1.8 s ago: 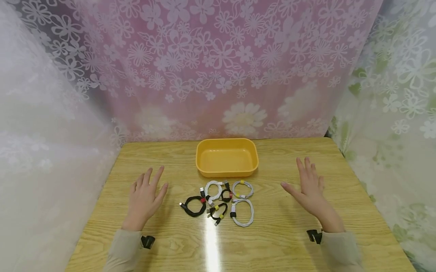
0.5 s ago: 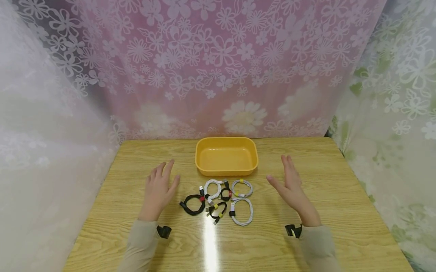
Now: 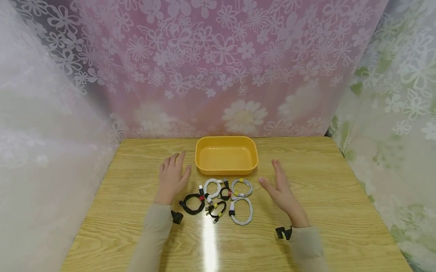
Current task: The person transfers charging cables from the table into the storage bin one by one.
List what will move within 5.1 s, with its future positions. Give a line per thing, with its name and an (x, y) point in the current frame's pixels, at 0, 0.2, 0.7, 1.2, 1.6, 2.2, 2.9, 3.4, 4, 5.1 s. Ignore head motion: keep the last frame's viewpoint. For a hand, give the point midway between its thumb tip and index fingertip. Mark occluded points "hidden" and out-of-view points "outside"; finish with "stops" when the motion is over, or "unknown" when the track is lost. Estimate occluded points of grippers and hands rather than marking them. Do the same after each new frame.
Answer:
left hand: (193, 158) (195, 156) (197, 153) (198, 152) (199, 151) stops
right hand: (271, 169) (268, 171) (263, 174) (260, 179) (259, 180) (254, 182) (252, 185) (254, 186) (255, 185) (256, 179)

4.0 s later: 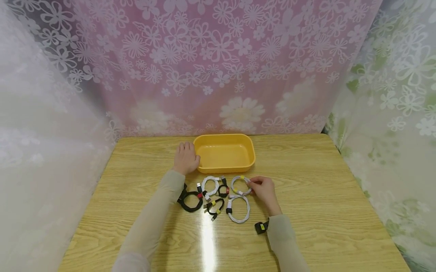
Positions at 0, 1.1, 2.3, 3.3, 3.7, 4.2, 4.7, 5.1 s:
light gray coiled cable with yellow ties: (241, 185) (242, 180) (238, 171) (232, 157) (229, 153) (226, 150) stops
right hand: (253, 182) (253, 176) (250, 166) (244, 153) (242, 149) (238, 146) (235, 146) (233, 148)

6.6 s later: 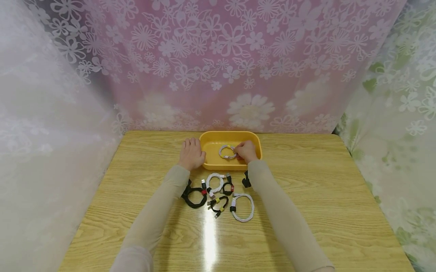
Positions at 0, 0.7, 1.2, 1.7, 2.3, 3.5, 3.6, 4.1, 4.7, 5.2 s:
right hand: (238, 150) (238, 148) (239, 146) (238, 144) (233, 148) (225, 169) (225, 171) (225, 178) (226, 183) (226, 183)

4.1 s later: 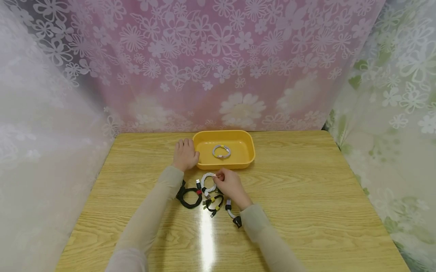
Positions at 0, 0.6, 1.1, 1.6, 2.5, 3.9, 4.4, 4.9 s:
small white coiled cable with black strap: (209, 183) (209, 183) (209, 183) (209, 184) (209, 184) (212, 179) (213, 176) (215, 171)
right hand: (219, 177) (221, 182) (220, 182) (220, 181) (220, 182) (221, 176) (223, 172) (225, 167)

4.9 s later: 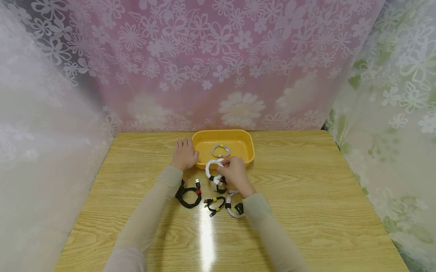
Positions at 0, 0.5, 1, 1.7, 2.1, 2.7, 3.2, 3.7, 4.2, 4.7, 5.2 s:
small white coiled cable with black strap: (215, 171) (215, 166) (216, 162) (215, 155) (214, 154) stops
right hand: (225, 166) (225, 163) (224, 158) (224, 153) (223, 152) (224, 150) stops

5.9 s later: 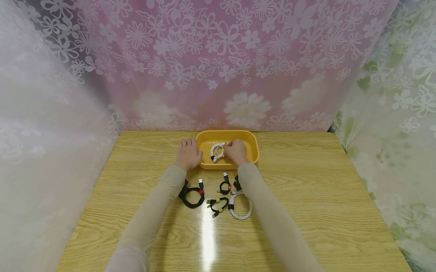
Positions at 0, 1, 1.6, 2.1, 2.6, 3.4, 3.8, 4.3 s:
right hand: (230, 149) (230, 144) (230, 146) (233, 155) (235, 162) (235, 172) (234, 179) (234, 183)

